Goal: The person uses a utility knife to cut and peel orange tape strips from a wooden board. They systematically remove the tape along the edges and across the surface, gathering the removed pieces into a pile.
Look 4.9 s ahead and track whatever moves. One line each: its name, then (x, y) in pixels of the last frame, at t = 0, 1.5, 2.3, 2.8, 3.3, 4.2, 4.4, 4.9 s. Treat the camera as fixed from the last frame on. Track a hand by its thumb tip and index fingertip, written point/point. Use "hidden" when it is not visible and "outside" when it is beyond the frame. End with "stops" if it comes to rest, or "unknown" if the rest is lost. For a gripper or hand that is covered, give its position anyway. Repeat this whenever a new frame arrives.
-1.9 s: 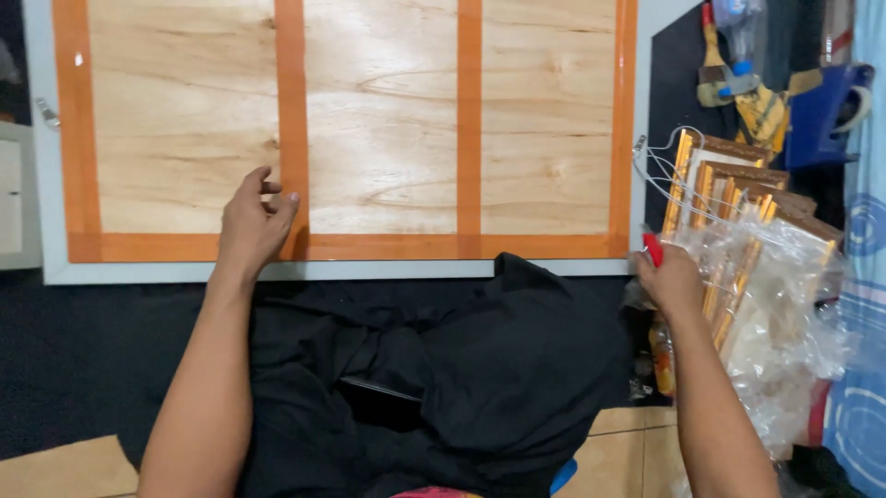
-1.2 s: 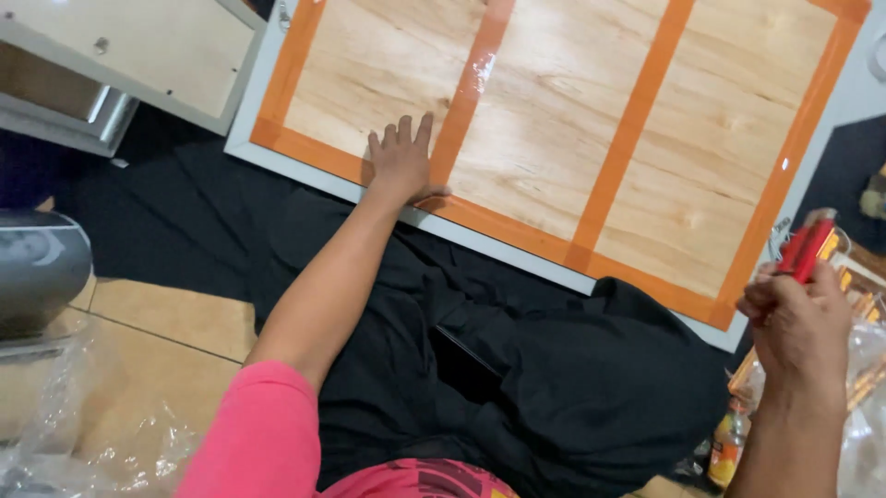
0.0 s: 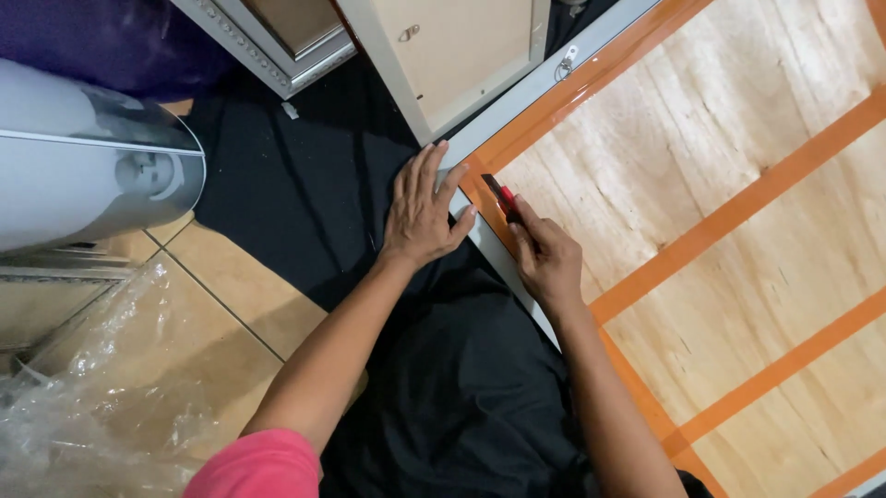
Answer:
red utility knife: (508, 202) (497, 199) (504, 208) (529, 243) (566, 289) (576, 305) (598, 329) (616, 362)
left hand: (474, 205)/(465, 164) (464, 202)/(476, 164) (462, 204)/(478, 168) (463, 205)/(478, 168) (467, 204)/(480, 168) (468, 205)/(479, 170) (470, 207)/(482, 172) (469, 203)/(470, 164)
right hand: (514, 226)/(519, 199) (508, 224)/(496, 196) (517, 234)/(511, 208) (541, 266)/(533, 240) (583, 315)/(572, 286) (590, 333)/(585, 308) (613, 355)/(602, 331) (627, 390)/(618, 361)

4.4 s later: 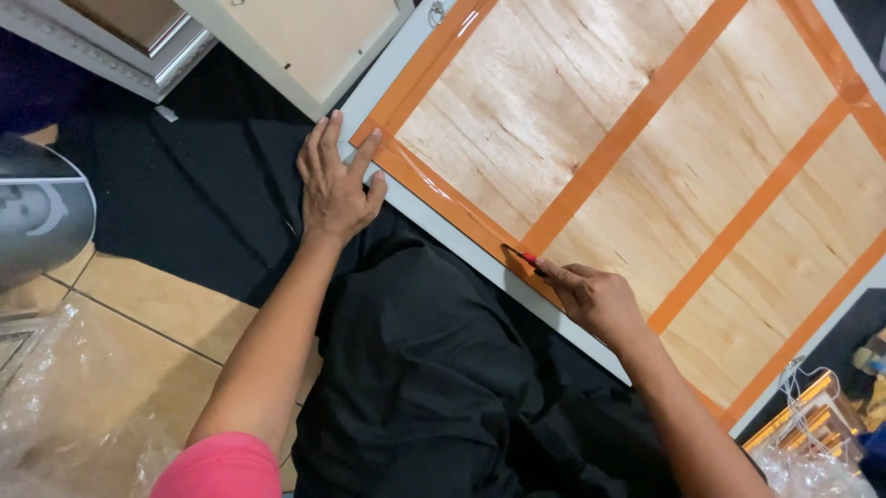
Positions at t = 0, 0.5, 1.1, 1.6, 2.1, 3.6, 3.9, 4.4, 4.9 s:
red utility knife: (532, 260) (559, 289) (568, 290) (584, 304) (636, 344) (674, 376) (687, 387) (695, 391) (694, 389)
left hand: (378, 171)/(379, 132) (379, 168)/(371, 130) (598, 262)/(610, 209) (581, 281)/(606, 224) (574, 284)/(595, 223) (586, 338)/(620, 303) (583, 338)/(617, 302) (624, 362)/(649, 322) (658, 394)/(682, 334)
right hand: (551, 281)/(536, 261) (575, 312)/(561, 287) (587, 319)/(572, 294) (609, 328)/(589, 308) (663, 369)/(641, 348) (703, 398)/(682, 383) (714, 408)/(691, 389) (707, 412)/(699, 390) (698, 396)/(697, 386)

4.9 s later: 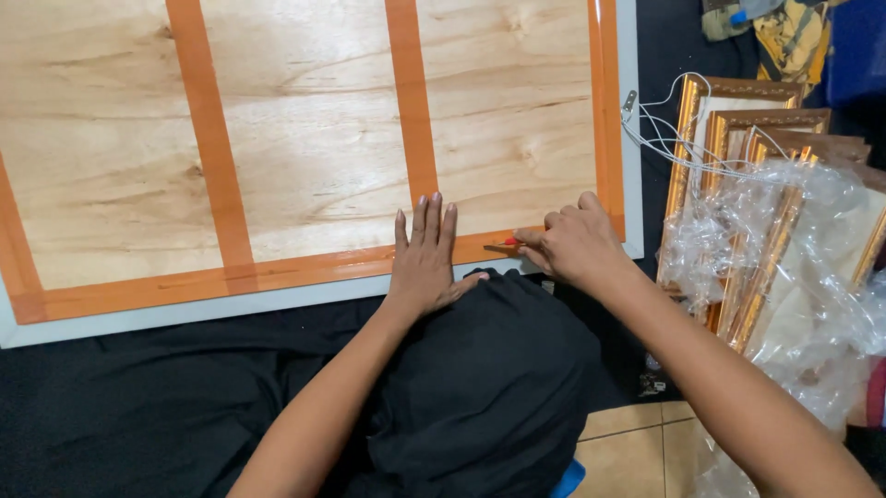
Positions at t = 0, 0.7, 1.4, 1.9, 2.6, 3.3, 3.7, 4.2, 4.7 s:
red utility knife: (514, 243) (535, 240) (561, 234) (614, 230) (639, 225) (654, 230) (649, 227) (653, 220) (644, 221)
right hand: (519, 248)/(519, 236) (548, 245)/(541, 234) (572, 238)/(567, 223) (631, 230)/(620, 221) (653, 223)/(651, 217) (663, 233)/(666, 229) (660, 229)/(657, 223) (666, 220)/(664, 213) (660, 221)/(657, 216)

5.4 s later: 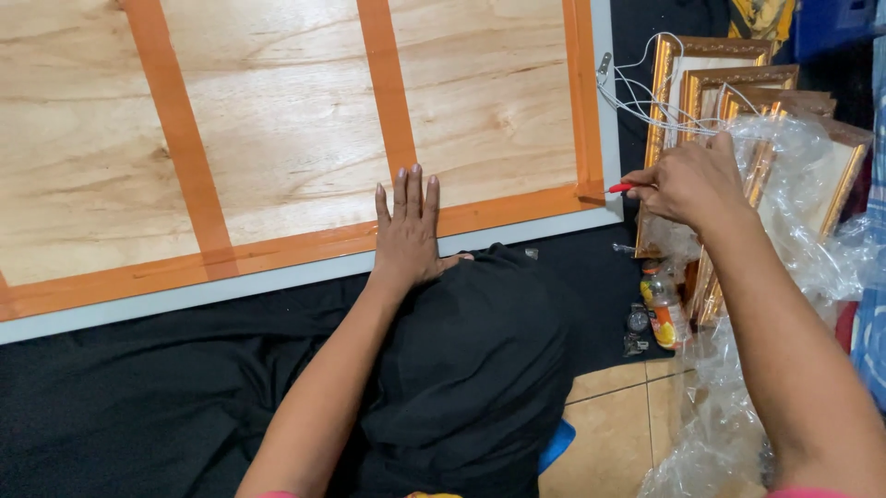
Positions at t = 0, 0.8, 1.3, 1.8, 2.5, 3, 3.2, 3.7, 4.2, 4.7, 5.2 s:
red utility knife: (622, 188) (659, 122) outside outside outside outside outside outside outside outside (593, 2)
left hand: (474, 257)/(434, 178) (485, 237)/(434, 181) (486, 83)/(448, 11) (480, 80)/outside (479, 79)/outside (479, 76)/outside (479, 80)/outside (479, 79)/outside (483, 80)/(445, 14) stops
right hand: (637, 187)/(638, 189) (667, 139)/(668, 110) outside outside outside outside outside outside outside outside (606, 37)/(599, 3)

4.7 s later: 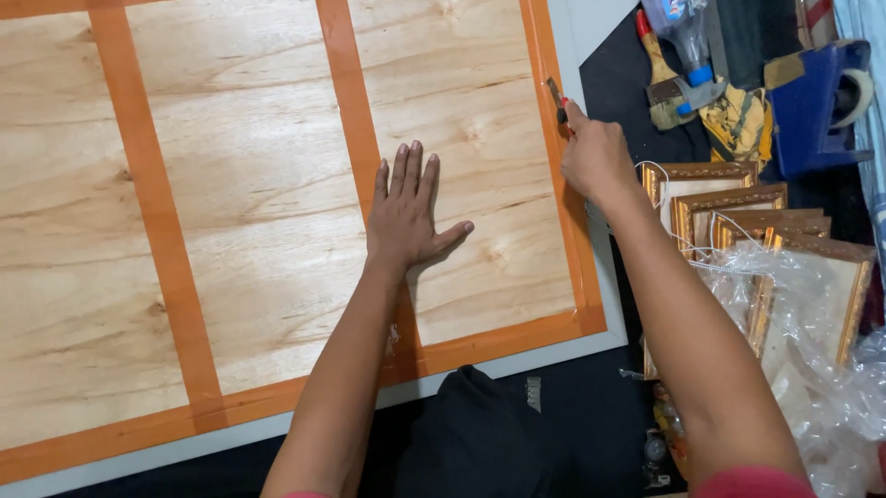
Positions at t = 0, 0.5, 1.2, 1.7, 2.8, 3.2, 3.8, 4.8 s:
red utility knife: (563, 112) (575, 147) (570, 146) (565, 142) (592, 225) (587, 246) (600, 292) (608, 348)
left hand: (475, 226)/(435, 159) (476, 226)/(435, 158) (481, 285)/(447, 195) (483, 282)/(446, 194) (481, 283)/(447, 195) (483, 281)/(447, 194) (482, 281)/(447, 193) (476, 278)/(444, 191)
right hand: (578, 142)/(570, 108) (590, 178)/(580, 146) (581, 176)/(576, 140) (577, 172)/(569, 136) (605, 250)/(590, 220) (598, 284)/(590, 244) (613, 327)/(601, 290) (625, 392)/(613, 348)

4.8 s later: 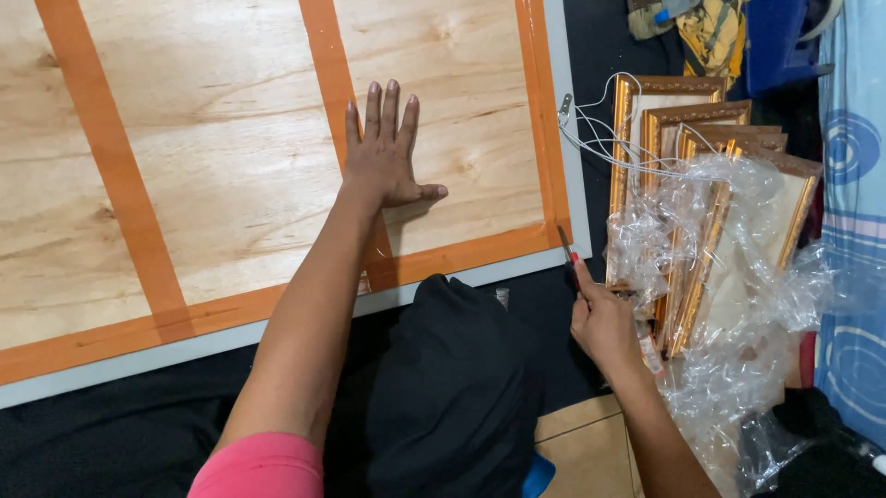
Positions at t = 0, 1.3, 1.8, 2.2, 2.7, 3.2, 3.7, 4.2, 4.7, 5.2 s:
red utility knife: (573, 260) outside outside outside outside outside outside outside outside outside
left hand: (447, 191)/(414, 97) outside outside outside outside outside outside outside outside outside
right hand: (587, 300)/(578, 260) (11, 378)/outside outside outside outside outside outside outside outside outside

